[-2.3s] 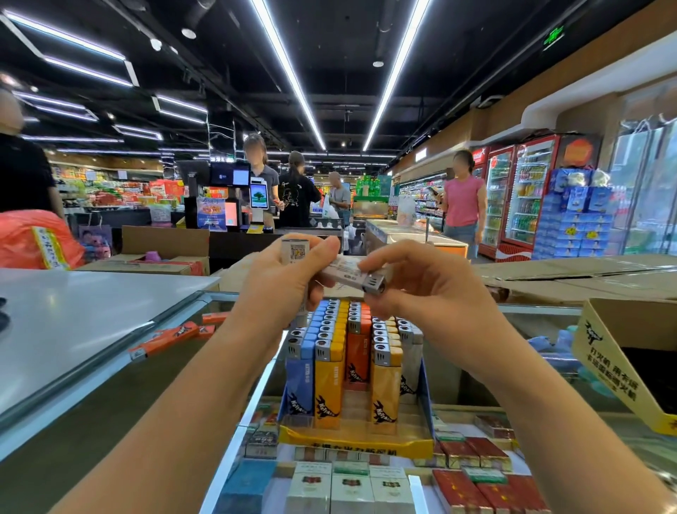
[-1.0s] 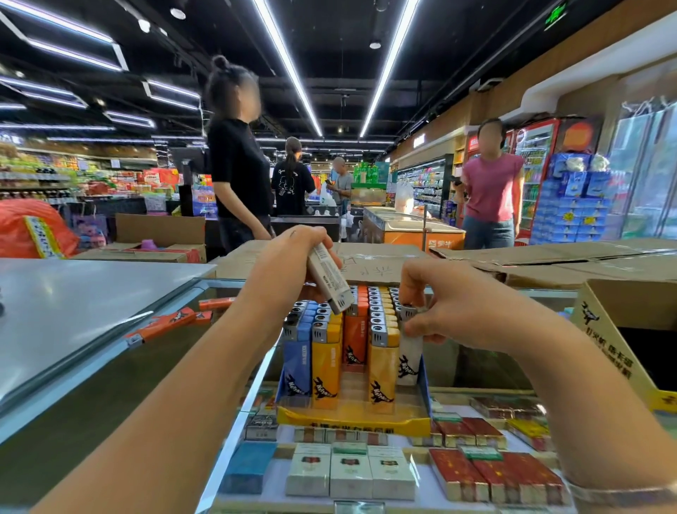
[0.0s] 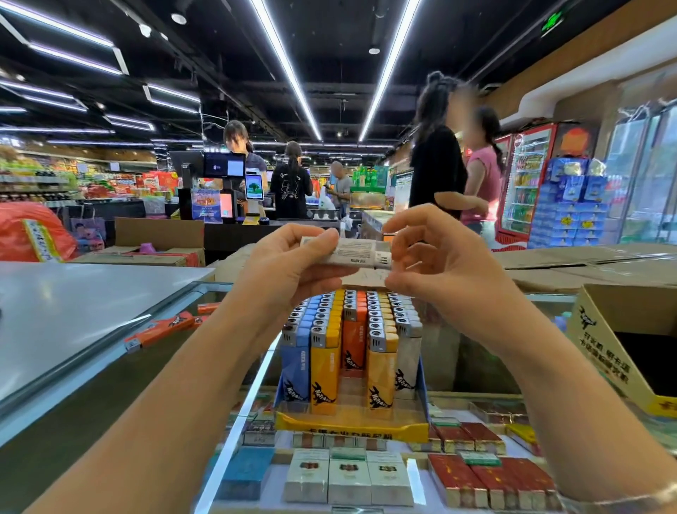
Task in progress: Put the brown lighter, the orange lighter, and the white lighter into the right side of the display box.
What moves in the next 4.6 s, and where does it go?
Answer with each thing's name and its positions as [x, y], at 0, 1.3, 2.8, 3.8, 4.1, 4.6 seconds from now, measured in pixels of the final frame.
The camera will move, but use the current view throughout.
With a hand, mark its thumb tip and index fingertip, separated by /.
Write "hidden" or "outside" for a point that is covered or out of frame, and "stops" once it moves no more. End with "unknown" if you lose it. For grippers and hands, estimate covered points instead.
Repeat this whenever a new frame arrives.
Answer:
white lighter: [349, 252] [410, 359] [406, 374] stops
orange lighter: [210, 308] [210, 308] [210, 308] [210, 308] [237, 300] [238, 300]
left hand: [334, 234]/[332, 240] [371, 338]/[392, 303] [179, 335]/[157, 322] [227, 303]/[217, 281] [231, 304]/[240, 287] [230, 308]/[226, 294]
right hand: [377, 282]/[375, 239] [395, 327]/[399, 317] [351, 300]/[351, 309] stops

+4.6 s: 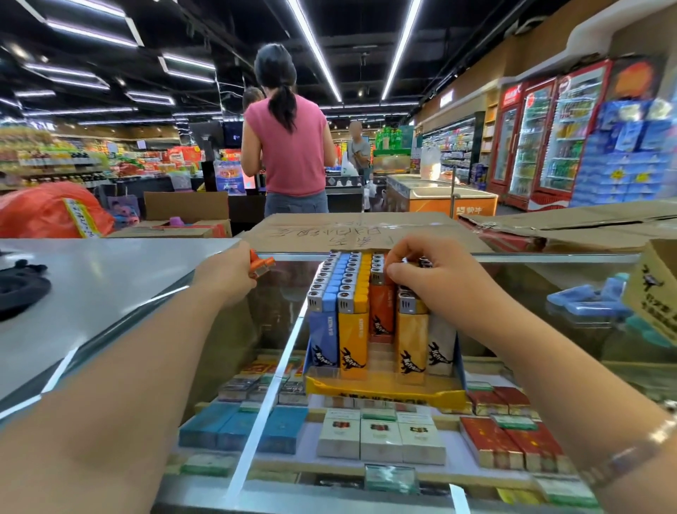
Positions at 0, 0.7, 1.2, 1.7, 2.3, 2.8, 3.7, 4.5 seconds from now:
orange lighter: [261, 266] [349, 205] [381, 182] [389, 246] [377, 303] [378, 318] [378, 318] hidden
orange lighter: hidden [325, 228] [332, 234] [321, 223] [329, 200] [346, 195] [389, 248] [381, 319]
orange lighter: hidden [313, 219] [314, 233] [286, 211] [284, 224] [290, 232] [309, 222] [315, 215]
left hand: [256, 276]/[251, 262] [355, 178]/[319, 159] [354, 194]/[352, 174] [316, 170]/[331, 167] [306, 171]/[307, 188] [321, 182]/[317, 191] [301, 171]/[311, 198] [320, 186]/[304, 195]
right hand: [382, 261]/[379, 270] [384, 237]/[389, 199] [403, 182]/[403, 170] [387, 215]/[390, 190] [372, 265]/[369, 270] [384, 234]/[384, 221] [388, 216]/[379, 185] [368, 283]/[368, 285]

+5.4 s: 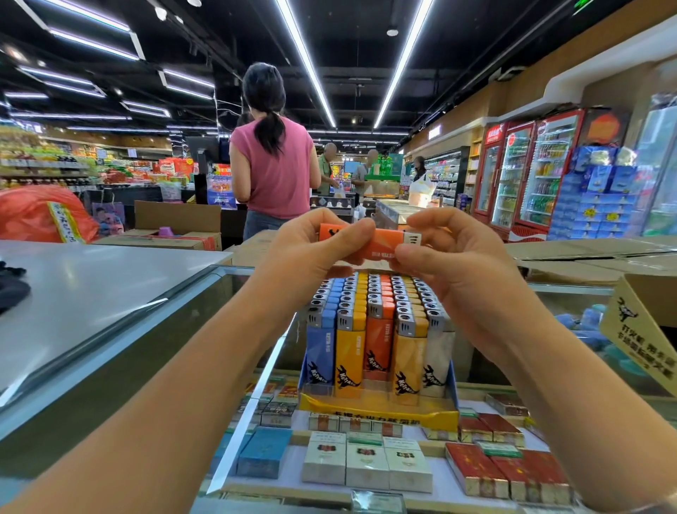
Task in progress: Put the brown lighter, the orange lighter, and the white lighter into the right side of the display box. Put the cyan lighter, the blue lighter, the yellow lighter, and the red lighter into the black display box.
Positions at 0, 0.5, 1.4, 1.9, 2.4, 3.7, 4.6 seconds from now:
orange lighter: [370, 242] [396, 272] [379, 347] [242, 339] stops
yellow and blue display box of lighters: [379, 356] [379, 356] [379, 356] [377, 354] [335, 343] [241, 336] [241, 336]
yellow display box with black grid insert: [642, 329] [642, 329] [642, 329] [642, 329] [642, 329] [642, 329] [562, 306]
left hand: [370, 225]/[354, 240] [382, 361]/[396, 259] [383, 357]/[405, 286] [384, 310]/[364, 271] [339, 300]/[317, 268] [471, 269]/[469, 255] [576, 298]/[537, 274]
right hand: [395, 253]/[402, 226] [406, 239]/[402, 222] [367, 293]/[382, 293] [422, 327]/[426, 318] [387, 324]/[377, 305] [522, 294]/[504, 272] [655, 307]/[653, 281]

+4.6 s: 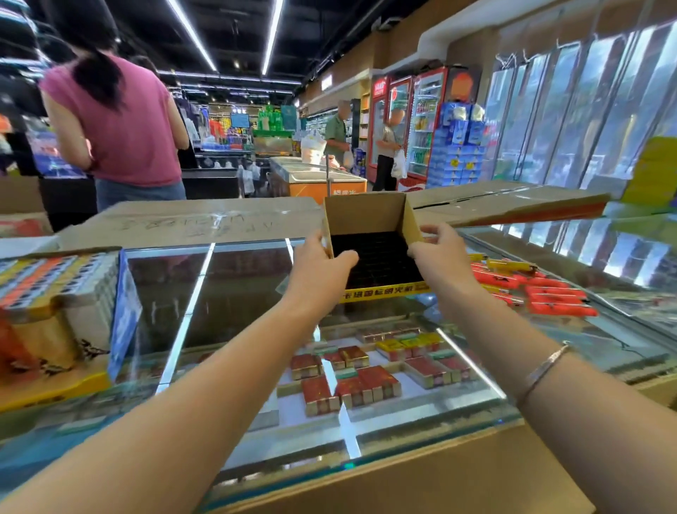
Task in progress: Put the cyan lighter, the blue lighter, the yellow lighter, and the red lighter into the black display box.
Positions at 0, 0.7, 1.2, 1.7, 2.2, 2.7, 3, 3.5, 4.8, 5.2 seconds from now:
yellow display box with black grid insert: [374, 252] [299, 286] [300, 288] [298, 287] [295, 296] [297, 306] [277, 307] stops
cyan lighter: hidden hidden hidden hidden hidden [319, 252] [309, 252] [264, 274] [253, 280] [251, 282]
blue lighter: hidden hidden hidden [413, 242] [401, 240] [352, 213] [347, 229] [338, 222] [344, 217] [308, 235]
blue lighter: hidden [371, 270] [359, 274] [356, 268] [352, 261] [347, 252] [343, 259] [348, 258] [349, 241] [328, 262]
left hand: [352, 249]/[334, 231] [262, 280]/[246, 253] [264, 281]/[251, 254] [265, 281]/[252, 255] [254, 295]/[241, 230] [270, 279]/[253, 224] [314, 277]/[322, 240] [276, 236]/[266, 257] [260, 255]/[268, 238] [302, 265]/[306, 222]
right hand: [412, 247]/[411, 227] [383, 254]/[366, 253] [366, 278]/[353, 281] [422, 252]/[410, 249] [411, 256]/[394, 244] [322, 211]/[336, 207] [316, 218]/[315, 222] [315, 235]/[318, 216] [337, 186]/[327, 197] [307, 202]/[300, 218]

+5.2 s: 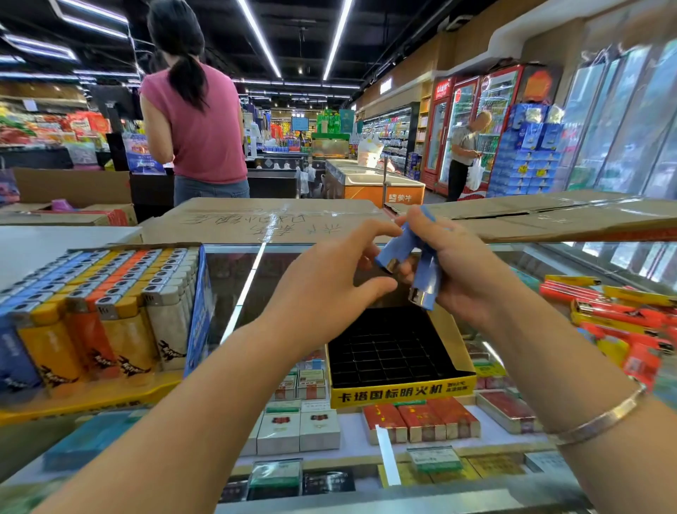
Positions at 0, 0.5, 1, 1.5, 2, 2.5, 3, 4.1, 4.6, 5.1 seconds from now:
blue lighter: [402, 244] [387, 232] [361, 262] [355, 285] [353, 285] [352, 287] [353, 290] [351, 303] hidden hidden
blue lighter: [426, 278] [427, 283] [473, 272] hidden hidden hidden hidden [361, 273] [352, 296] [395, 297]
left hand: [396, 279]/[406, 229] [377, 241]/[387, 211] [345, 241]/[376, 214] [350, 257]/[372, 228] [353, 250]/[364, 246] [355, 250]/[360, 250] [350, 269]/[361, 263] [361, 244]/[368, 234] [363, 268]/[366, 262] [336, 292]/[371, 247]
right hand: [405, 206]/[395, 224] [401, 213]/[390, 229] [430, 226]/[424, 237] [407, 247]/[397, 257] [406, 249]/[398, 258] [404, 252]/[396, 260] [410, 243]/[406, 258] [409, 242]/[408, 246] [393, 262]/[390, 261] [428, 269]/[405, 263]

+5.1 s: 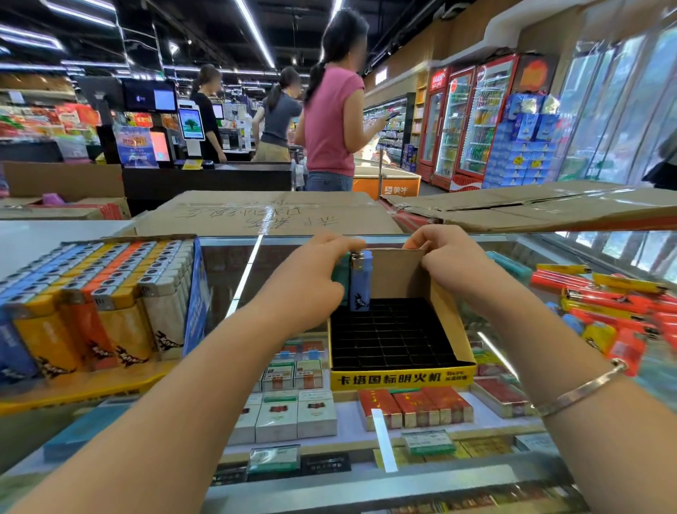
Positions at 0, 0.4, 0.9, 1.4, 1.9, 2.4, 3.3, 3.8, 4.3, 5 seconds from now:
yellow display box with black grid insert: [394, 324] [405, 322] [423, 329] [425, 329] [424, 329] [410, 328] [398, 331] stops
cyan lighter: hidden [504, 302] [504, 302] [504, 302] [504, 302] [482, 294] [387, 220] [379, 214] [343, 273] [337, 288]
blue lighter: hidden hidden [527, 317] [519, 311] [515, 291] [485, 273] [419, 236] [414, 250] [433, 238] [431, 241]
left hand: [332, 283]/[366, 238] [355, 292]/[359, 244] [375, 303]/[361, 236] [375, 304]/[363, 238] [372, 303]/[360, 237] [348, 304]/[355, 236] [381, 241]/[376, 191] [370, 212]/[372, 197] [366, 242]/[352, 234] [346, 264]/[344, 263]
right hand: [422, 259]/[399, 252] [444, 230]/[438, 237] [567, 325]/[541, 328] [531, 307]/[528, 302] [526, 303]/[519, 303] [505, 305]/[492, 309] [392, 188]/[404, 205] [385, 204]/[378, 219] [406, 196]/[408, 206] [406, 198]/[404, 208]

